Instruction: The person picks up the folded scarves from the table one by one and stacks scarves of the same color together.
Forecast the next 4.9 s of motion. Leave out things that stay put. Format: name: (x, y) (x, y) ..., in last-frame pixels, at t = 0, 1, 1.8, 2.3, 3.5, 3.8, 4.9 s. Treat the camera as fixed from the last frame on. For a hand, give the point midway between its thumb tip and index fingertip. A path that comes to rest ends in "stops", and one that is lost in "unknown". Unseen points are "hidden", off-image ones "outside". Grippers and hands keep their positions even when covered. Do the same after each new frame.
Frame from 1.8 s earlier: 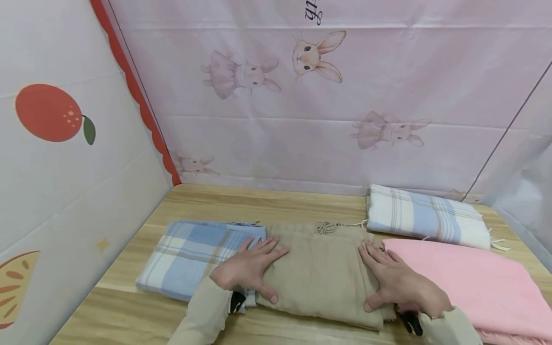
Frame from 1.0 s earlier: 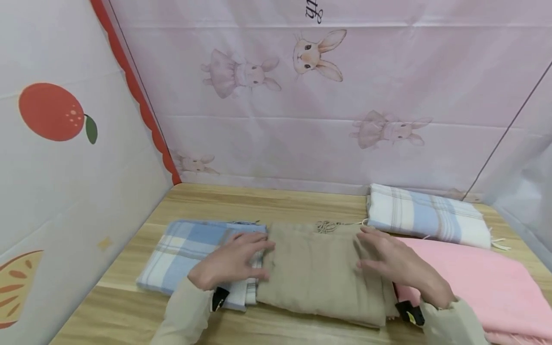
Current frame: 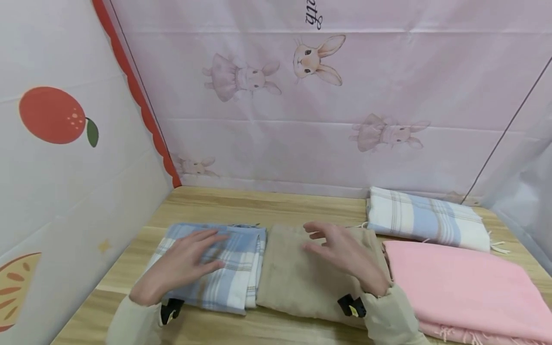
left hand: (223, 249) (206, 248) (194, 247) (190, 251) (183, 261) (183, 261) (180, 256)
right hand: (298, 236) (267, 236) (253, 252) (253, 255) (238, 276) (237, 275) (237, 267)

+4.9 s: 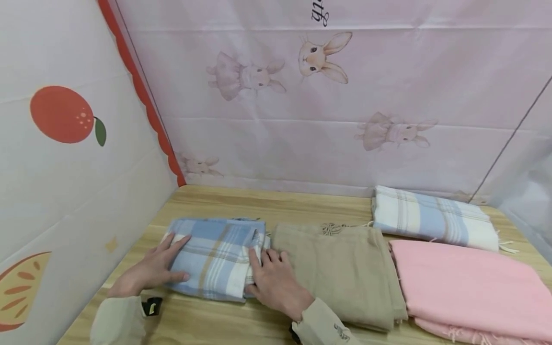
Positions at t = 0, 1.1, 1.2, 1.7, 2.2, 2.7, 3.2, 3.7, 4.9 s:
left hand: (186, 256) (236, 222) (239, 223) (257, 218) (270, 214) (286, 211) (298, 211) (313, 208) (334, 209)
right hand: (243, 267) (301, 229) (307, 226) (335, 219) (351, 216) (365, 216) (384, 217) (399, 217) (432, 218)

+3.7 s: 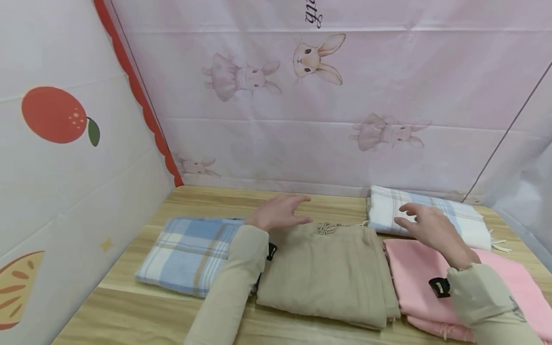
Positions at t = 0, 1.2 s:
left hand: (308, 208) (328, 209)
right hand: (392, 217) (425, 218)

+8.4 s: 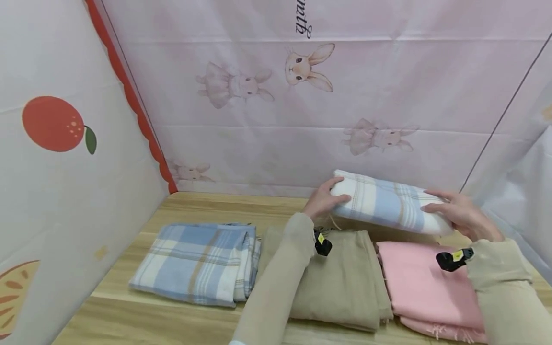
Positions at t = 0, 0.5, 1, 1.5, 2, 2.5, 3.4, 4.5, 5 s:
white and light blue plaid folded scarf: (391, 203) (380, 202) (374, 205) (362, 202) (350, 201) (344, 202) (326, 207) (301, 212) (290, 215)
left hand: (342, 186) (332, 184) (327, 185) (316, 183) (303, 184) (296, 184) (278, 191) (255, 197) (243, 199)
right hand: (418, 198) (409, 198) (405, 202) (395, 197) (381, 195) (376, 195) (359, 199) (336, 206) (326, 209)

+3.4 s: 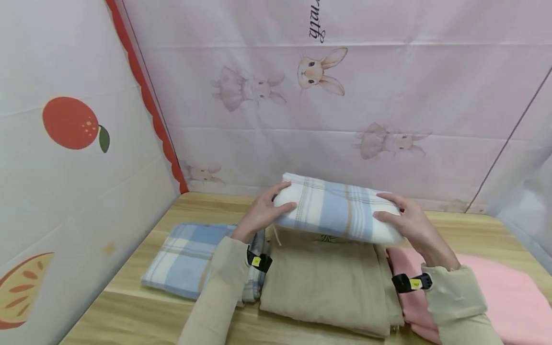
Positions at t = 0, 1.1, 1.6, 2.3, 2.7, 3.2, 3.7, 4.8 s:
white and light blue plaid folded scarf: (337, 209) (313, 213) (301, 216) (290, 220) (279, 220) (257, 224) (239, 228) (221, 232)
left hand: (290, 192) (266, 197) (255, 200) (244, 205) (232, 205) (211, 211) (194, 217) (180, 217)
right hand: (371, 202) (348, 208) (337, 211) (327, 212) (317, 213) (297, 216) (281, 220) (265, 227)

